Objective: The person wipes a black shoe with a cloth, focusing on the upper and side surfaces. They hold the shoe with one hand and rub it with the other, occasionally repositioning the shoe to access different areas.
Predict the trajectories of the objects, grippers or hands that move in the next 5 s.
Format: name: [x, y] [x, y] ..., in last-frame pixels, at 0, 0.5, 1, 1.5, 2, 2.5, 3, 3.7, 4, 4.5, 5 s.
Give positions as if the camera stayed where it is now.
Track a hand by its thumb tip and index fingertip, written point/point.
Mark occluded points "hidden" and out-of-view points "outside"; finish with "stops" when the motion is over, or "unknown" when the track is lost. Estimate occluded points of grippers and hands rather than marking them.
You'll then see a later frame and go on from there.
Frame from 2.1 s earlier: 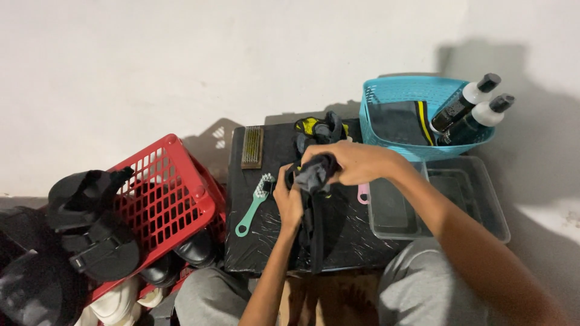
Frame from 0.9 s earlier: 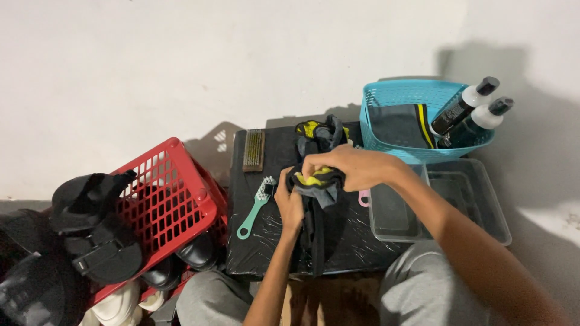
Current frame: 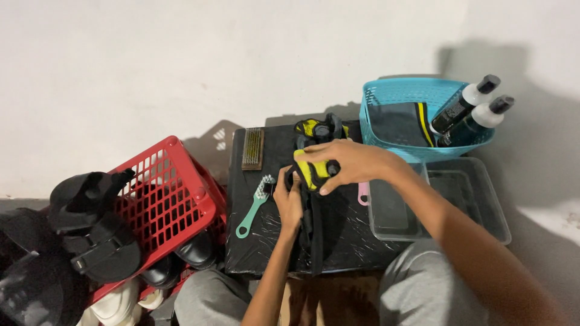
yellow and gray cloth: [314, 169] [311, 143] [310, 151] [309, 153] [310, 168] [308, 174] [306, 160] [305, 163] [310, 168] [321, 160] [331, 183]
left hand: [291, 170]/[297, 166] [293, 171]/[298, 165] [293, 172]/[298, 166] [293, 172]/[297, 165] [291, 177]/[299, 167] [293, 184]/[299, 166] [294, 177]/[297, 168] [295, 180]/[299, 170] [295, 181]/[300, 169] [293, 172]/[299, 166] [293, 171]/[298, 166]
right hand: [317, 199]/[292, 157] [319, 161]/[307, 134] [317, 169]/[304, 146] [316, 166]/[307, 145] [315, 185]/[302, 161] [315, 191]/[305, 171] [316, 172]/[306, 150] [317, 177]/[310, 157] [319, 187]/[312, 165] [333, 174]/[328, 153] [348, 199]/[330, 179]

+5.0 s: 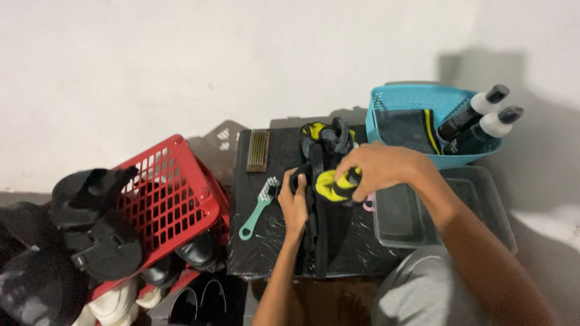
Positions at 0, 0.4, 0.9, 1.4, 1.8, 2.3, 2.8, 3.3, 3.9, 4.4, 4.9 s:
yellow and gray cloth: [336, 185] [326, 185] [327, 184] [328, 163] [327, 139] [314, 155] [310, 135] [313, 136] [314, 151] [320, 151] [327, 153]
right hand: [353, 201]/[335, 182] [335, 204]/[313, 176] [343, 207]/[320, 188] [335, 171]/[318, 145] [339, 150]/[329, 125] [308, 171]/[303, 145] [308, 146]/[313, 125] [315, 155]/[326, 132] [325, 166]/[320, 142] [336, 158]/[324, 134] [347, 143]/[319, 141]

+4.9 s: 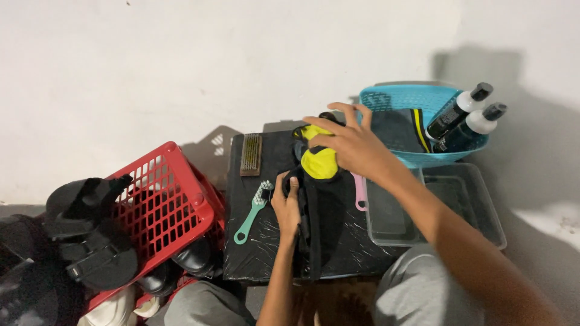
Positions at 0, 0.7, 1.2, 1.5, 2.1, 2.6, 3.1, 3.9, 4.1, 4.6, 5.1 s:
yellow and gray cloth: [319, 156] [303, 160] [303, 154] [308, 159] [313, 149] [314, 156] [312, 155] [307, 176] [312, 184] [314, 186] [320, 143]
right hand: [338, 145]/[311, 144] [306, 191]/[298, 145] [312, 167]/[300, 138] [319, 170]/[309, 147] [319, 166]/[319, 141] [320, 170]/[308, 143] [321, 171]/[308, 142] [323, 186]/[296, 162] [328, 198]/[297, 175] [330, 199]/[299, 170] [333, 157]/[319, 128]

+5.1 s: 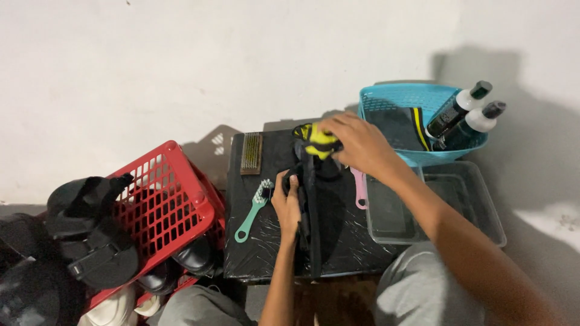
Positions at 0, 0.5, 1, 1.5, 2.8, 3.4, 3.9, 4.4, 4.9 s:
yellow and gray cloth: [323, 142] [319, 175] [315, 166] [311, 172] [315, 183] [314, 167] [311, 181] [317, 154] [315, 167]
right hand: [335, 156]/[321, 127] [329, 193]/[310, 169] [323, 185]/[306, 158] [324, 191]/[303, 154] [326, 206]/[316, 179] [325, 181]/[304, 155] [322, 200]/[298, 173] [318, 172]/[312, 139] [320, 189]/[320, 163]

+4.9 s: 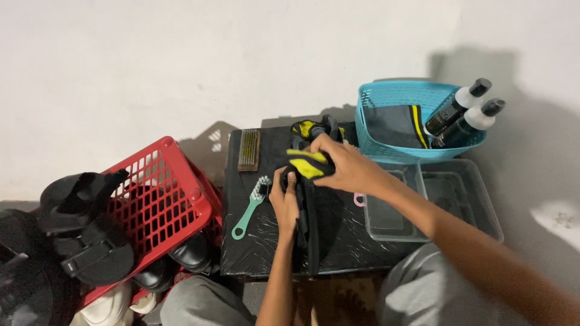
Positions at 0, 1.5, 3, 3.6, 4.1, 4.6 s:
yellow and gray cloth: [310, 164] [291, 169] [312, 146] [310, 180] [314, 181] [333, 146]
black sandal shoe: [308, 215] [290, 219] [304, 211] stops
left hand: [289, 170]/[293, 166] [275, 176]/[273, 167] [285, 171]/[290, 166] [283, 171]/[290, 165] [286, 173]/[291, 164] [289, 171]/[292, 167]
right hand: [315, 185]/[315, 160] [301, 188]/[285, 163] [313, 162]/[308, 132] [327, 192]/[305, 172] [318, 194]/[306, 169] [327, 163]/[326, 130]

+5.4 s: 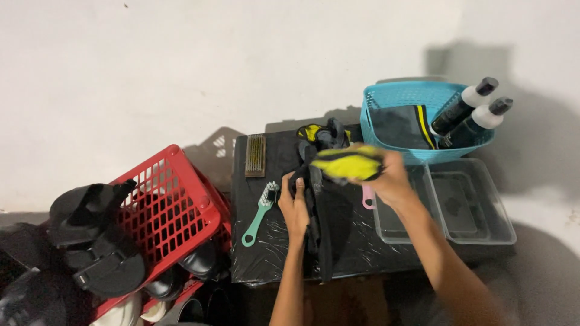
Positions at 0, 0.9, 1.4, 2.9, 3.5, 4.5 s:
yellow and gray cloth: [347, 165] [320, 177] [319, 167] [315, 180] [306, 156] [302, 183]
black sandal shoe: [320, 218] [312, 218] [314, 218] [314, 218] [313, 217] [305, 221]
right hand: [343, 183]/[352, 148] [328, 190]/[304, 174] [325, 177]/[310, 155] [332, 193]/[317, 164] [318, 169]/[305, 140] [316, 194]/[302, 166]

